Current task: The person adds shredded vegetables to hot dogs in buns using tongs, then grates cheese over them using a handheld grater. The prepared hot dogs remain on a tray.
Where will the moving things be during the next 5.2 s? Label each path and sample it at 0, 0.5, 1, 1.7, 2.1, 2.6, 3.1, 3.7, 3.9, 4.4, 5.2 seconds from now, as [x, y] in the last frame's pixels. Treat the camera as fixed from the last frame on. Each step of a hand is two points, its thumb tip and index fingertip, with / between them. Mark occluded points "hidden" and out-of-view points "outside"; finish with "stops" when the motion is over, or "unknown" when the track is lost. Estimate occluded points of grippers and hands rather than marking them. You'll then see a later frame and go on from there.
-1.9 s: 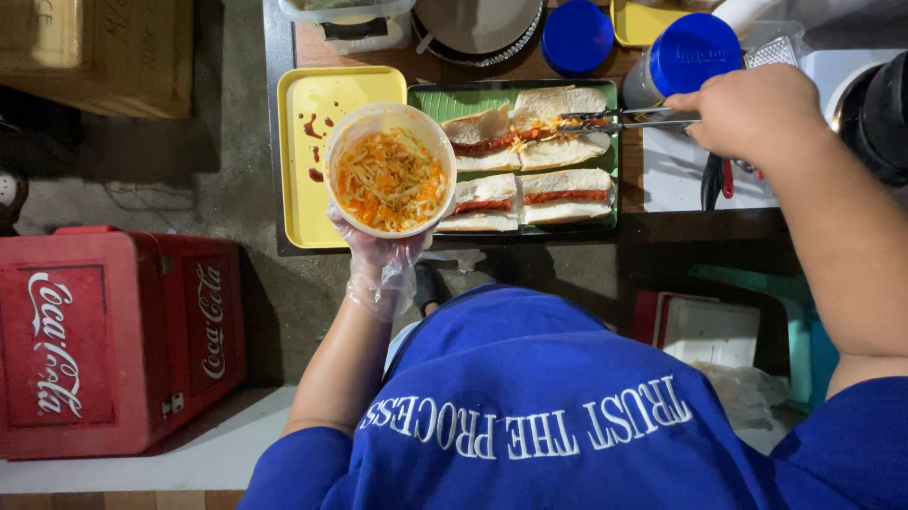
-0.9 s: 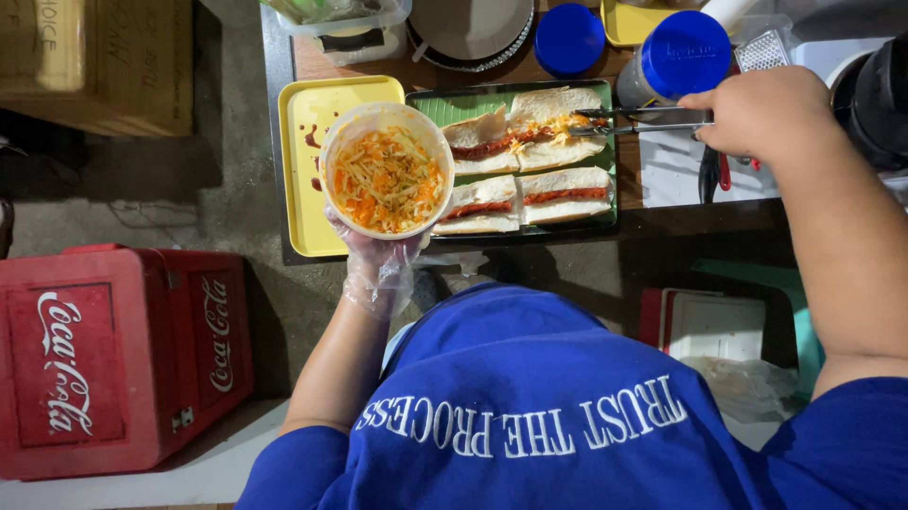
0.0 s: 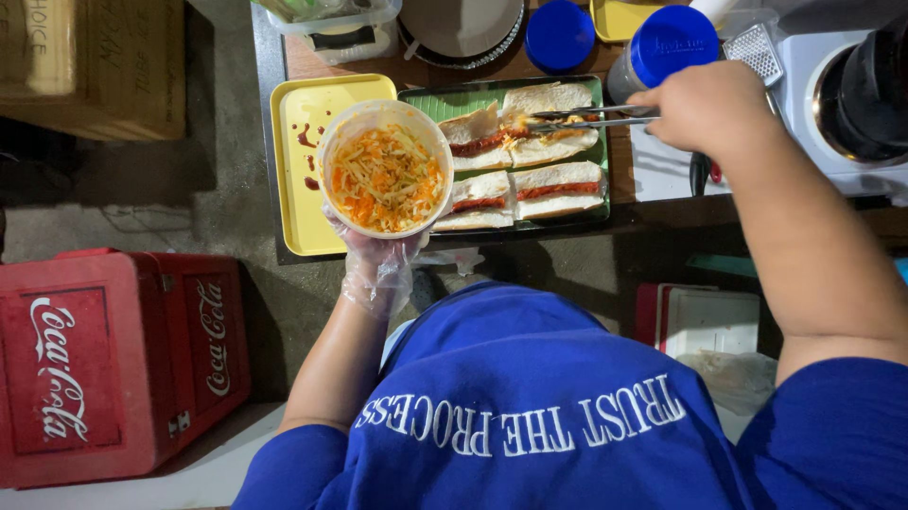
plastic jar of shredded vegetables: [384, 170] [367, 192] [373, 201] [370, 218] [345, 215] [341, 218] [289, 230] [256, 234] [218, 253] [183, 282] [169, 282]
metal tongs with black tips: [599, 118] [611, 133] [615, 144] [634, 154] [604, 123] [379, 245] [371, 225] [368, 215] [383, 199] [362, 233] [350, 233]
left hand: [325, 193]/[362, 136] [304, 219]/[346, 162] [306, 230]/[350, 169] [304, 249]/[354, 186] [271, 246]/[323, 181] [255, 248]/[322, 198] [212, 262]/[283, 217] [182, 272]/[251, 220] [150, 291]/[209, 230] [117, 322]/[178, 264] [100, 319]/[160, 260]
right hand: [664, 125]/[637, 104] [675, 143]/[647, 122] [682, 151]/[644, 129] [701, 171]/[671, 142] [677, 167]/[657, 105] [455, 255]/[435, 216] [443, 255]/[423, 204] [437, 246]/[410, 195] [442, 234]/[420, 184] [412, 246]/[391, 223] [401, 245]/[379, 222]

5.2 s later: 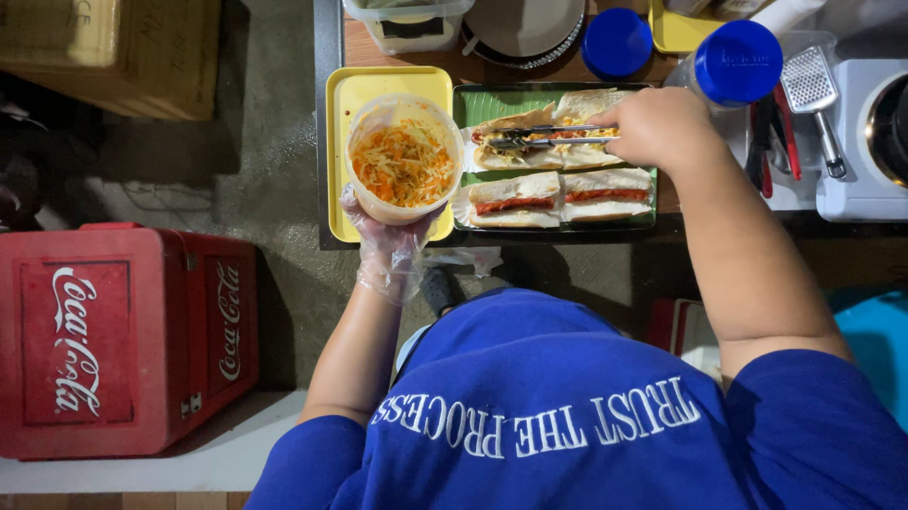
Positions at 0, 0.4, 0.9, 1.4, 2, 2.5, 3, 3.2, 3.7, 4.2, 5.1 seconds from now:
plastic jar of shredded vegetables: [404, 159] [395, 157] [388, 160] [415, 151] [421, 150] [423, 151] [411, 155] [384, 171] [354, 181] [354, 175] [349, 173]
metal tongs with black tips: [560, 136] [586, 136] [575, 129] [485, 139] [524, 129] [501, 138] [518, 124] [551, 106] [504, 180] [506, 180] [494, 179]
left hand: [349, 184]/[387, 140] [334, 184]/[377, 137] [331, 186]/[370, 132] [347, 178]/[391, 130] [356, 180]/[402, 140] [353, 183]/[402, 147] [345, 192]/[391, 137] [337, 208]/[361, 149] [302, 224]/[331, 167] [299, 218]/[332, 163] [297, 214]/[330, 162]
right hand: [625, 146]/[595, 125] [646, 148]/[620, 124] [632, 145]/[612, 119] [563, 132]/[523, 95] [612, 129]/[579, 101] [585, 128]/[549, 105] [610, 134]/[574, 98] [641, 131]/[609, 87] [561, 185]/[539, 164] [562, 189]/[539, 167] [552, 180]/[527, 165]

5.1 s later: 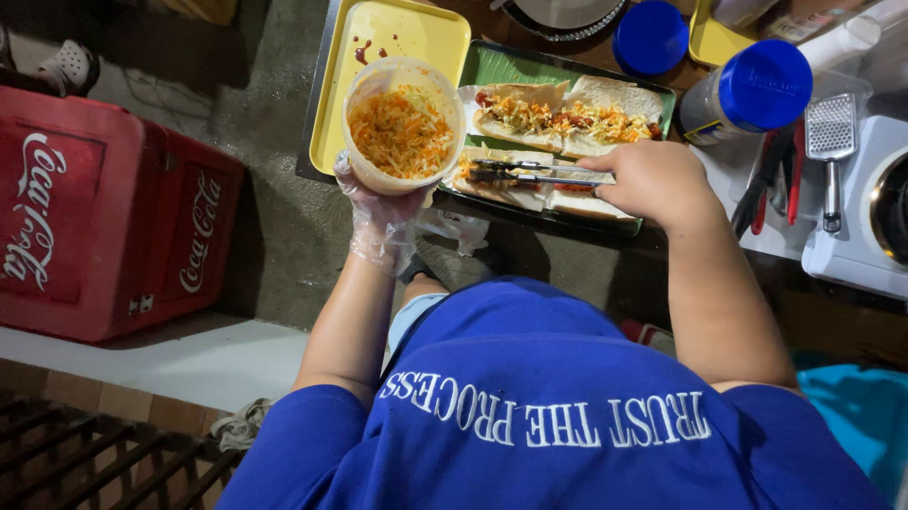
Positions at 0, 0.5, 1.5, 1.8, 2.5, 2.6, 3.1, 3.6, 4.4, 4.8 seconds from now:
plastic jar of shredded vegetables: [403, 126] [401, 125] [459, 126] [470, 117] [456, 122] [456, 113] [459, 95] stops
metal tongs with black tips: [546, 173] [597, 181] [558, 133] [593, 127] [634, 202] [626, 201] [645, 202] [645, 192] [652, 192] [609, 174]
left hand: [341, 154]/[385, 109] [336, 154]/[379, 105] [373, 140]/[429, 106] [389, 136]/[444, 101] [390, 130]/[437, 97] [392, 124]/[438, 82] [390, 111]/[440, 68] [389, 110]/[438, 59] [384, 105]/[439, 66] [385, 103]/[440, 54]
right hand: [606, 190]/[584, 167] [657, 200]/[636, 176] [657, 144]/[623, 112] [685, 149]/[661, 114] [691, 236]/[678, 205] [674, 232]/[659, 203] [700, 238]/[683, 203] [700, 223]/[682, 195] [709, 230]/[695, 194] [666, 203]/[642, 177]

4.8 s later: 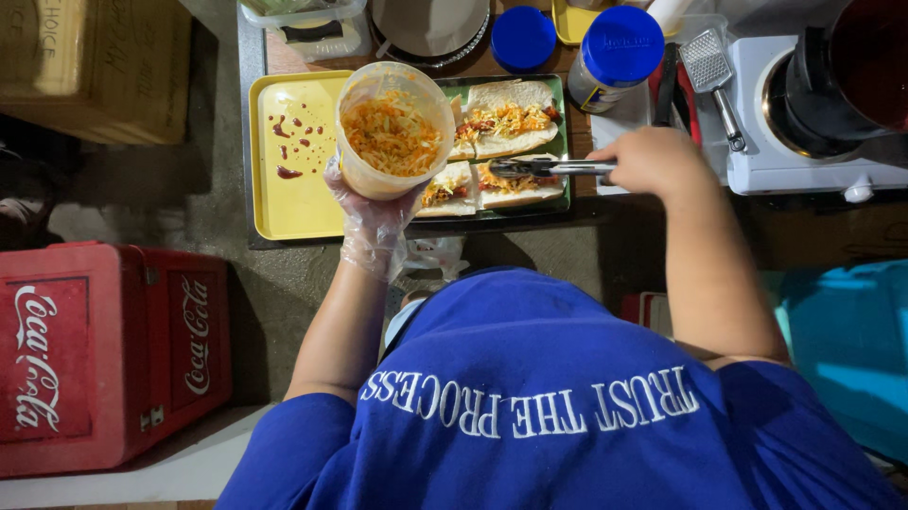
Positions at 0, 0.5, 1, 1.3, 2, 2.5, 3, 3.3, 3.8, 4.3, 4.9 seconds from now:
plastic jar of shredded vegetables: [394, 130] [395, 128] [399, 128] [398, 129] [415, 125] [485, 125] [467, 120] [454, 116] [349, 132] [357, 144] [415, 107]
metal tongs with black tips: [560, 167] [613, 174] [588, 173] [614, 180] [625, 169] [567, 131] [617, 104] [797, 57] [669, 115] stops
round blue jar lid: [524, 38] [524, 38] [524, 38] [524, 38] [524, 38] [524, 38] [524, 38] [524, 38] [524, 38] [499, 26] [398, 37]
left hand: [331, 159]/[371, 106] [333, 156]/[375, 109] [331, 156]/[377, 105] [332, 157]/[376, 105] [355, 148]/[398, 101] [414, 137]/[460, 104] unknown
right hand: [620, 178]/[591, 161] [668, 200]/[647, 167] [650, 190]/[626, 167] [677, 204]/[653, 178] [676, 213]/[666, 168] [637, 173]/[617, 121] [699, 140]/[674, 83] [810, 152]/[835, 99] [678, 135]/[718, 113] [486, 76]/outside [472, 124]/outside

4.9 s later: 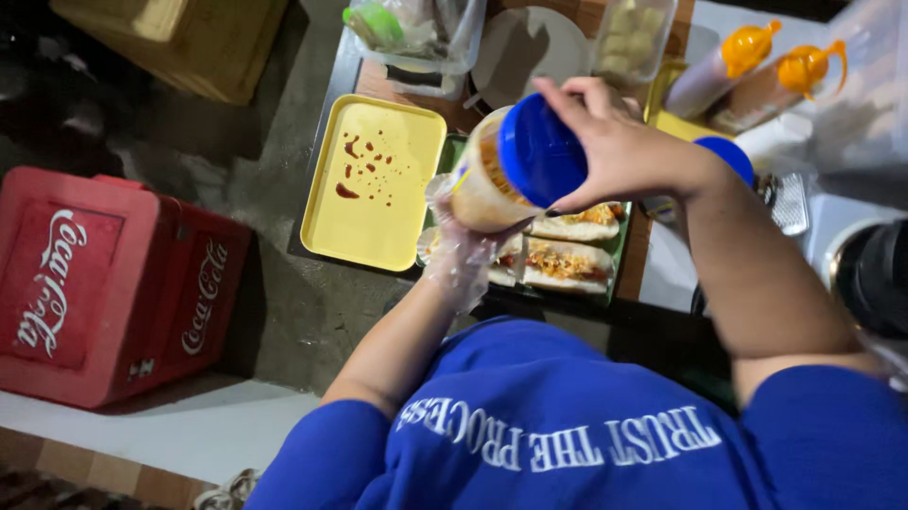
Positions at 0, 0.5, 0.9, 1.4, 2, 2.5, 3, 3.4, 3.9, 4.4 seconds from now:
plastic jar of shredded vegetables: [504, 170] [567, 138] [587, 142] [620, 156] [648, 123] [616, 122] stops
round blue jar lid: [545, 150] [601, 115] [618, 125] [659, 149] [688, 93] [627, 109] stops
clear rectangular container lid: [631, 40] [631, 40] [631, 40] [631, 40] [631, 40] [631, 40] [643, 23] [654, 3] outside [856, 33]
left hand: [450, 181]/[495, 163] [504, 149]/[556, 123] [521, 149]/[575, 117] [551, 154]/[606, 127] [593, 110]/[627, 106] [426, 127]/[452, 95] [341, 195]/[360, 152] [507, 115]/[512, 92] [629, 47]/[639, 27] [629, 62]/[632, 42]
right hand: [563, 211]/[545, 80] [607, 122]/[658, 109] [606, 120]/[635, 30] [627, 147]/[679, 39] [637, 87]/[705, 32] [579, 131]/[635, 63] [589, 91]/[611, 70] [640, 32]/[632, 15] [799, 36]/outside [878, 69]/outside

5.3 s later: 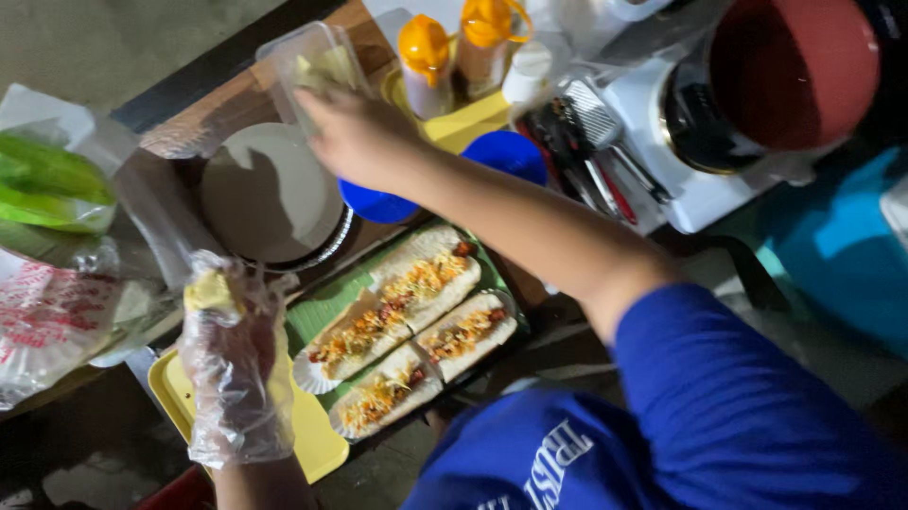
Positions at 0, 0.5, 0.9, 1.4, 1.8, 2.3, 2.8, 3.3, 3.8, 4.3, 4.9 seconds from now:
clear rectangular container lid: [312, 74] [318, 92] [318, 92] [318, 92] [318, 92] [318, 92] [318, 92] [318, 92] [318, 92] [318, 92] hidden
small chunk of cheese: [210, 293] [370, 306] [384, 293] [371, 326] [354, 331] [444, 300] [489, 268] [340, 211] [384, 149] [361, 195] [361, 195]
handheld metal grater: [600, 123] [589, 113] [622, 125] [408, 272] [380, 305] [464, 277] [495, 242] [342, 193] [390, 150] [370, 178] [370, 178]
left hand: [208, 294]/[217, 275] [365, 317]/[361, 277] [383, 313]/[371, 273] [402, 346]/[365, 306] [381, 342]/[338, 318] [463, 320]/[439, 283] [500, 290]/[480, 255] [354, 223]/[320, 195] [380, 167]/[353, 116] [253, 343]/[341, 230] [202, 507]/[295, 389]
right hand: [314, 140]/[300, 84] [613, 151]/[613, 128] [646, 176]/[641, 156] [464, 326]/[446, 309] [440, 361]/[427, 344] [504, 340]/[497, 325] [542, 292]/[539, 276] [413, 235]/[402, 208] [426, 201]/[419, 156] [374, 208]/[361, 183] [425, 261]/[411, 291]

